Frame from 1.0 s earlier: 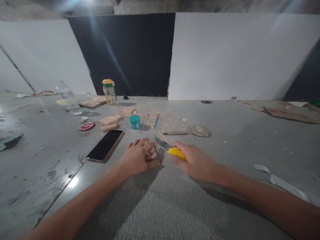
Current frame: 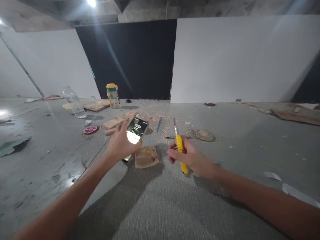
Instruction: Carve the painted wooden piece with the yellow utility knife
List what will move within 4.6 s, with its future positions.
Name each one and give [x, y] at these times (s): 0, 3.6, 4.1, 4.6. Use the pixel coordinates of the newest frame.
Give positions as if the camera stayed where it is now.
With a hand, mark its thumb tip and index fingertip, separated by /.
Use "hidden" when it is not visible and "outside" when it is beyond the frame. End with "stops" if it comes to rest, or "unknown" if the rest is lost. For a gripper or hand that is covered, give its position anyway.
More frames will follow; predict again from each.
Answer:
yellow utility knife: [180, 148] [166, 148] [167, 149] [164, 148]
painted wooden piece: [146, 157] [156, 158] stops
right hand: [166, 150]/[170, 148] [163, 160]/[164, 147] [163, 160]/[164, 149] [157, 163]/[161, 148]

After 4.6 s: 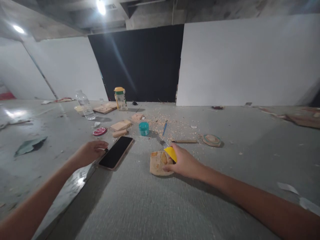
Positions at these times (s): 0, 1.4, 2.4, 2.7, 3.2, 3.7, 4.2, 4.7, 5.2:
yellow utility knife: [170, 153] [174, 147] [161, 142] [161, 141] [162, 141] [161, 137] stops
painted wooden piece: [161, 163] [146, 150] [150, 129] stops
right hand: [164, 168]/[168, 152] [169, 139]/[166, 142] [153, 135]/[155, 144] [154, 135]/[153, 145] [159, 132]/[157, 143] [159, 132]/[158, 142] [156, 137]/[156, 146] [155, 137]/[158, 147] [157, 135]/[159, 146]

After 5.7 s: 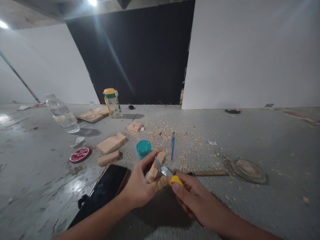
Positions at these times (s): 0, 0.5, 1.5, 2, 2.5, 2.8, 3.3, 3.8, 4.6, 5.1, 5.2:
yellow utility knife: [177, 182] [192, 174] [190, 173] [188, 164] [182, 181] [181, 182] [179, 173] [189, 172] [185, 175] [211, 133] [209, 141]
painted wooden piece: [155, 167] [155, 171] [161, 167] [158, 167] [154, 165] [153, 164] [154, 164] [153, 170] [154, 171] [168, 190] [163, 174]
left hand: [172, 179]/[167, 152] [167, 174]/[168, 155] [163, 167]/[160, 155] [161, 167]/[163, 147] [164, 183]/[164, 150] [169, 187]/[164, 149] [169, 171]/[162, 151] [166, 181]/[158, 151] [164, 187]/[162, 162] [176, 211]/[172, 171] [177, 201]/[169, 165]
right hand: [171, 182]/[174, 196] [184, 154]/[185, 171] [173, 169]/[172, 166] [177, 163]/[176, 163] [176, 186]/[167, 174] [180, 188]/[167, 173] [184, 176]/[173, 161] [196, 176]/[176, 161] [194, 180]/[174, 173] [211, 141]/[202, 131] [213, 146]/[202, 136]

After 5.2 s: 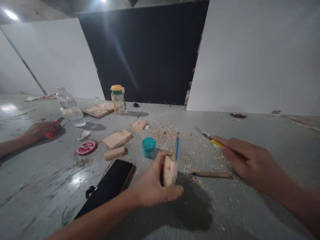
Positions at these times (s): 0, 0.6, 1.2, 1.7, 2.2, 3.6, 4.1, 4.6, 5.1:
yellow utility knife: [216, 143] [195, 181] [196, 184] [193, 179] [208, 148] [190, 195] [196, 188] [202, 181] [197, 184]
painted wooden piece: [170, 172] [164, 168] [163, 168] [161, 166] [161, 171] [164, 165] [165, 164] [161, 163] [164, 178]
left hand: [183, 198]/[175, 164] [180, 183]/[168, 158] [180, 187]/[167, 157] [179, 177]/[166, 158] [175, 171]/[167, 160] [178, 184]/[177, 159] [179, 180]/[176, 160] [173, 170]/[170, 156] [159, 150]/[175, 156]
right hand: [220, 148]/[208, 137] [198, 184]/[184, 173] [198, 192]/[182, 176] [197, 183]/[183, 167] [206, 156]/[200, 143] [188, 200]/[177, 188] unknown

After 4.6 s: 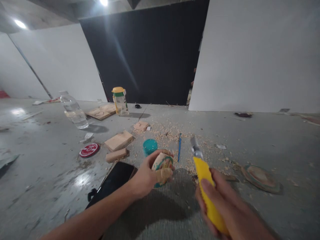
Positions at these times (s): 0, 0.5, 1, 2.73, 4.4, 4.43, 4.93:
yellow utility knife: [206, 185] [201, 189] [192, 199] [194, 194] hidden hidden [197, 186]
painted wooden piece: [163, 166] [166, 181] [168, 172] [164, 168] [160, 165] [160, 165] [170, 172]
left hand: [176, 174]/[173, 158] [161, 152]/[177, 159] [164, 162]/[181, 171] [176, 184]/[175, 159] [171, 176]/[173, 159] [171, 176]/[172, 160] [171, 176]/[175, 167]
right hand: [197, 179]/[196, 193] [193, 183]/[188, 197] [186, 199]/[175, 191] [190, 186]/[181, 197] unknown

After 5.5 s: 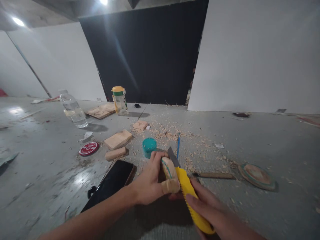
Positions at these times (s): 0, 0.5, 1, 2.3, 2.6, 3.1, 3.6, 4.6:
yellow utility knife: [189, 193] [189, 195] [185, 203] [187, 203] [189, 200] [190, 202] [191, 201] [189, 196]
painted wooden piece: [169, 172] [159, 166] [160, 168] [158, 176] [157, 169] [158, 171] [159, 167] [160, 166]
left hand: [177, 179]/[171, 161] [173, 171]/[162, 166] [176, 179]/[162, 170] [175, 182]/[161, 169] [173, 174]/[158, 164] [172, 187]/[162, 165] [176, 178]/[166, 163] [172, 169]/[164, 160]
right hand: [182, 190]/[172, 184] [183, 190]/[180, 202] [182, 201]/[174, 214] [183, 198]/[178, 216] [184, 193]/[181, 211] [186, 194]/[189, 216] [186, 191]/[186, 213] [186, 191]/[186, 212]

